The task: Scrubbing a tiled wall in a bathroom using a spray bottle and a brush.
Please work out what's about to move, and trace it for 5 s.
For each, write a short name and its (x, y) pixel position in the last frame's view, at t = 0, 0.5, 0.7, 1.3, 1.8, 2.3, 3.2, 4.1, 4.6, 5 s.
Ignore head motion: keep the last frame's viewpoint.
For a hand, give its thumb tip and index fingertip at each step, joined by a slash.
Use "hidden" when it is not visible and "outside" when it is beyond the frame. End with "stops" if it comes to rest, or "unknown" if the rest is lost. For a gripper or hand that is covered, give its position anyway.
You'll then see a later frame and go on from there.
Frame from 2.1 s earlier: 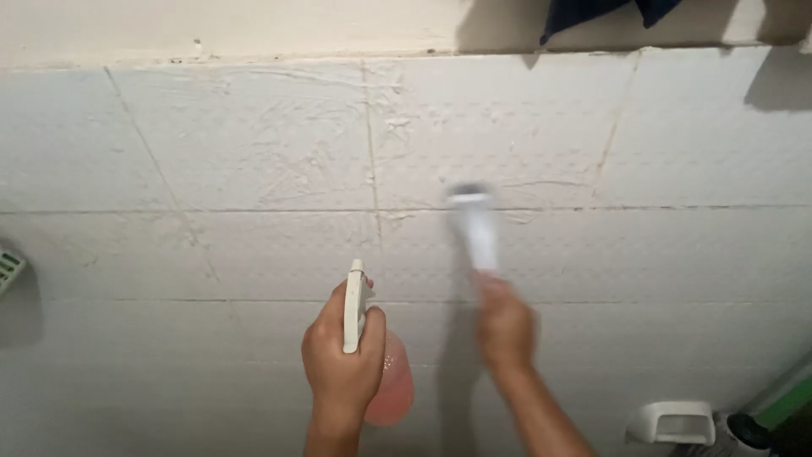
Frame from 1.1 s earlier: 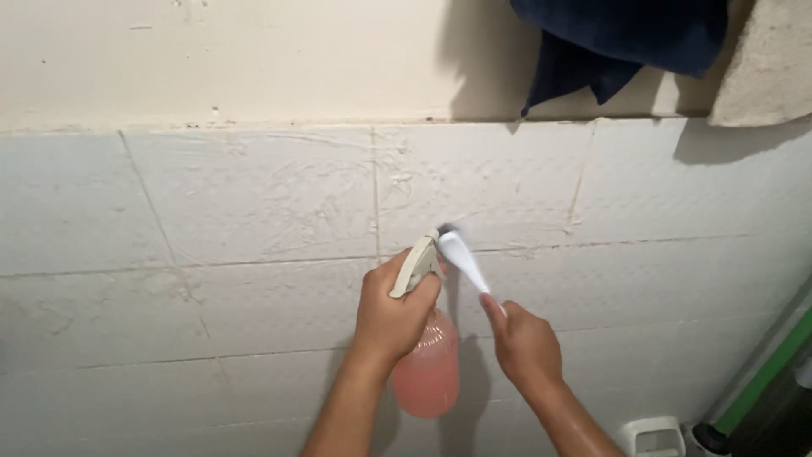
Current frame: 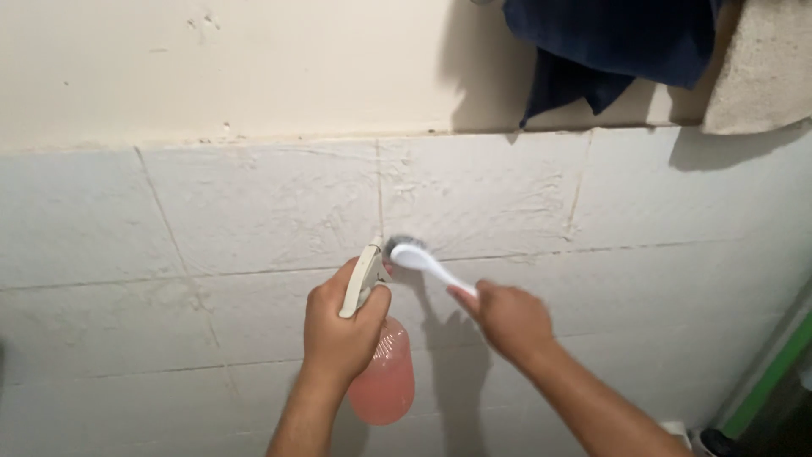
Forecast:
spray bottle with pink liquid: (384, 343) (363, 350) (339, 343) (383, 332) (446, 333) (485, 316) (538, 317) (418, 343) (350, 379) (338, 383)
white scrub brush: (431, 265) (420, 173) (603, 179) (602, 177) (608, 166) (591, 184) (590, 242) (484, 215) (361, 206) (356, 248)
left hand: (378, 289)/(388, 273) (355, 293)/(365, 279) (328, 287)/(336, 269) (379, 275)/(384, 259) (449, 276)/(458, 262) (489, 259)/(496, 249) (531, 264)/(537, 258) (401, 301)/(409, 280) (328, 336)/(337, 309) (320, 337)/(323, 309)
right hand: (483, 276)/(502, 293) (439, 203)/(460, 246) (605, 214)/(600, 259) (613, 210)/(618, 244) (618, 199)/(616, 246) (596, 223)/(590, 268) (599, 276)/(596, 325) (498, 251)/(495, 281) (380, 234)/(398, 264) (367, 279)/(383, 304)

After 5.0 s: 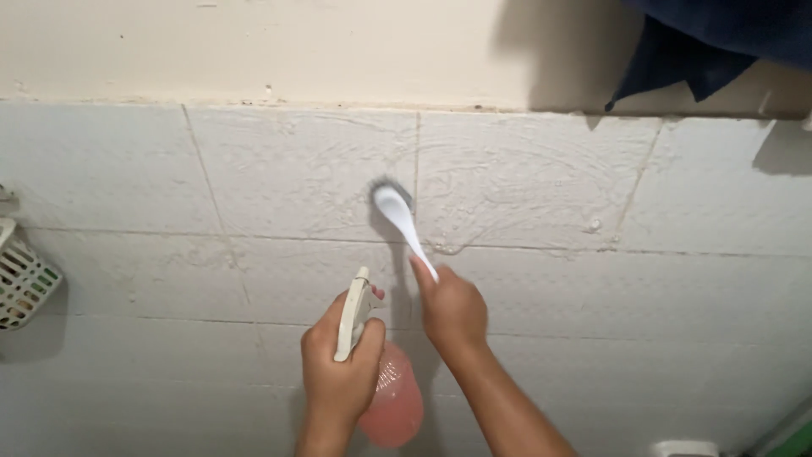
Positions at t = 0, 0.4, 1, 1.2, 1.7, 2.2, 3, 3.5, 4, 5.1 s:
spray bottle with pink liquid: (387, 369) (388, 366) (423, 368) (444, 364) (546, 352) (573, 353) (593, 317) (491, 332) (417, 354) (385, 391)
white scrub brush: (405, 225) (450, 255) (453, 281) (620, 274) (648, 261) (646, 197) (644, 245) (645, 264) (582, 232) (440, 261)
left hand: (370, 321)/(374, 292) (371, 323)/(377, 296) (408, 321)/(413, 294) (430, 322)/(438, 293) (531, 309)/(531, 284) (555, 311)/(549, 284) (579, 272)/(575, 244) (471, 291)/(469, 264) (403, 314)/(400, 289) (372, 354)/(370, 326)
right hand: (416, 259)/(430, 284) (468, 290)/(472, 316) (465, 312)/(483, 343) (607, 310)/(589, 346) (647, 301)/(626, 322) (649, 237)/(633, 273) (652, 288)/(636, 308) (639, 295)/(615, 330) (585, 274)/(569, 294) (454, 299)/(466, 327)

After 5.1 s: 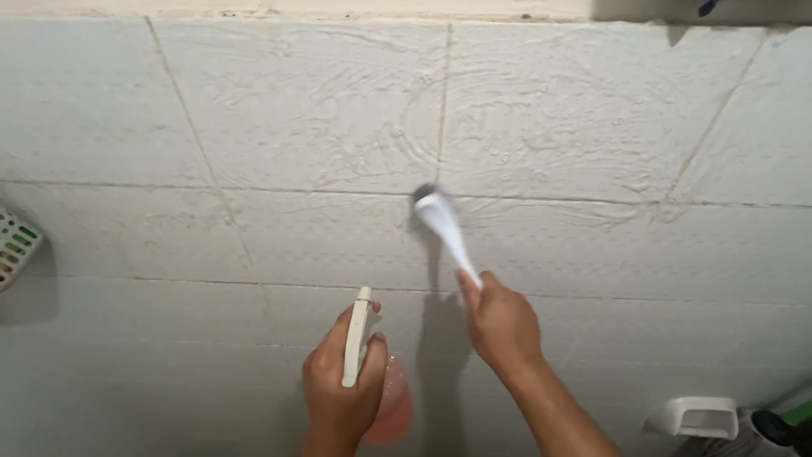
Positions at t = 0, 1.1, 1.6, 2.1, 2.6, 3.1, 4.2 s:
spray bottle with pink liquid: (388, 380) (392, 219) (442, 222) (532, 245) (738, 275) outside outside
white scrub brush: (448, 232) (618, 68) (589, 36) outside outside outside outside
left hand: (373, 338)/(371, 307) (404, 126)/(417, 127) (470, 128)/(478, 129) (554, 170)/(569, 150) (759, 212)/(759, 196) outside outside
right hand: (464, 276)/(475, 305) (668, 107)/(719, 156) (620, 75)/(659, 139) outside outside outside outside

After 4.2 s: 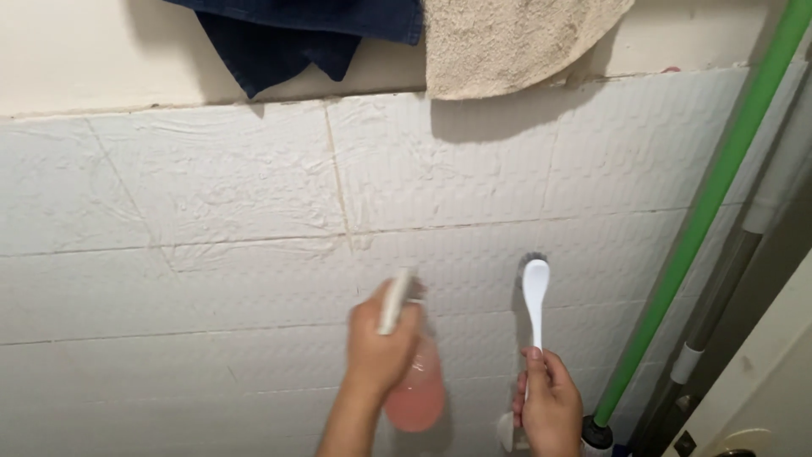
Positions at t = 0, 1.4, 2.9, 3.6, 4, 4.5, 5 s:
spray bottle with pink liquid: (416, 359) (334, 344) (312, 328) (328, 345) (362, 316) (402, 284) (378, 288)
white scrub brush: (535, 303) (520, 252) (489, 229) (470, 253) (523, 249) (539, 207) (479, 156)
left hand: (412, 305)/(418, 290) (317, 303)/(322, 281) (301, 285)/(312, 264) (318, 303)/(328, 282) (358, 270)/(366, 250) (403, 226)/(415, 209) (376, 236)/(387, 219)
right hand: (531, 352)/(517, 354) (499, 297)/(485, 294) (465, 267)/(461, 283) (463, 297)/(469, 322) (516, 284)/(506, 316) (540, 245)/(538, 288) (487, 204)/(489, 227)

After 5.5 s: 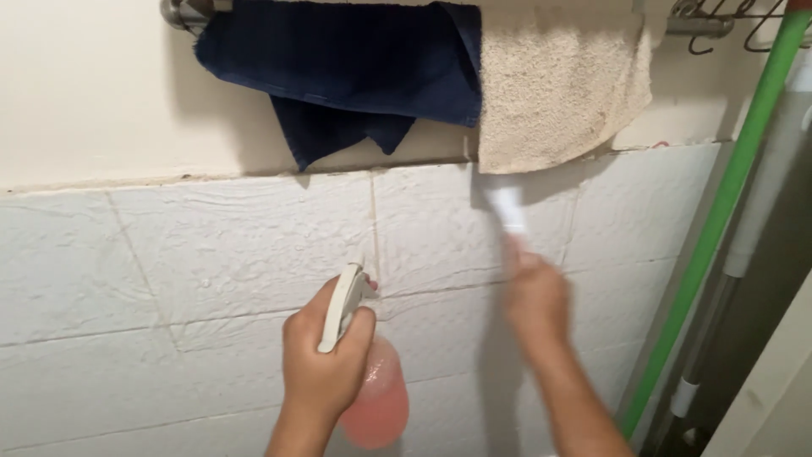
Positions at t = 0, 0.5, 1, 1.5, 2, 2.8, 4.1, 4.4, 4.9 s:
spray bottle with pink liquid: (376, 366) (372, 378) (407, 388) (417, 369) (319, 377) (294, 420) (411, 425) (420, 423) (430, 427)
white scrub brush: (510, 213) (515, 216) (548, 248) (543, 256) (446, 203) (478, 215) (474, 314) (517, 304) (510, 314)
left hand: (361, 310)/(367, 287) (359, 324)/(370, 299) (407, 325)/(417, 310) (415, 306)/(421, 302) (318, 319)/(335, 299) (296, 355)/(313, 334) (406, 368)/(416, 349) (415, 367)/(423, 349) (423, 376)/(428, 355)
right hand: (513, 239)/(512, 275) (518, 238)/(510, 284) (547, 288)/(543, 325) (541, 294)/(532, 337) (448, 242)/(467, 280) (478, 244)/(478, 299) (513, 338)/(524, 365) (527, 342)/(529, 373) (522, 349)/(530, 374)

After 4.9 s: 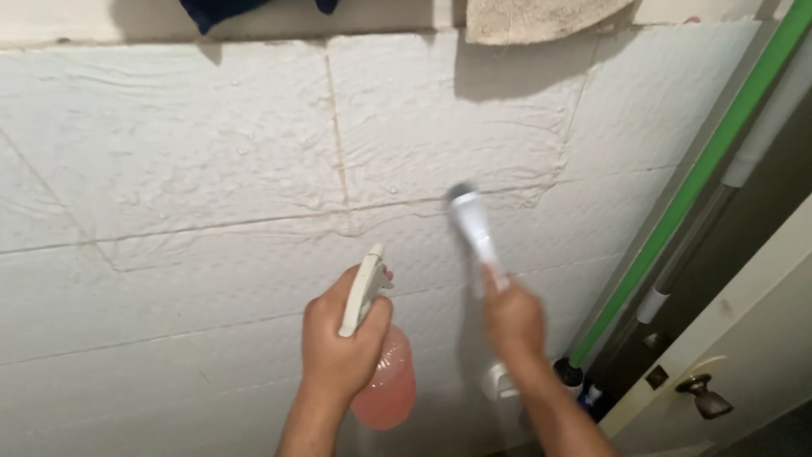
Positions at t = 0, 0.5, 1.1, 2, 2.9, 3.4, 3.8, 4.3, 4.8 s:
spray bottle with pink liquid: (387, 350) (339, 360) (231, 347) (212, 308) (352, 320) (480, 327) (515, 337) (509, 338) (445, 331)
white scrub brush: (477, 232) (454, 234) (518, 188) (488, 108) (567, 155) (517, 223) (546, 240) (555, 262) (544, 253)
left hand: (379, 299)/(385, 277) (324, 316)/(330, 290) (221, 290)/(236, 258) (217, 223)/(243, 202) (353, 252)/(372, 235) (479, 274)/(483, 255) (502, 290)/(502, 269) (485, 299)/(488, 274) (414, 293)/(422, 275)
right hand: (489, 267)/(495, 292) (469, 273)/(461, 296) (494, 232)/(480, 259) (484, 149)/(486, 213) (560, 191)/(554, 244) (537, 253)/(545, 281) (565, 276)/(568, 317) (576, 311)/(560, 333) (562, 293)/(542, 325)

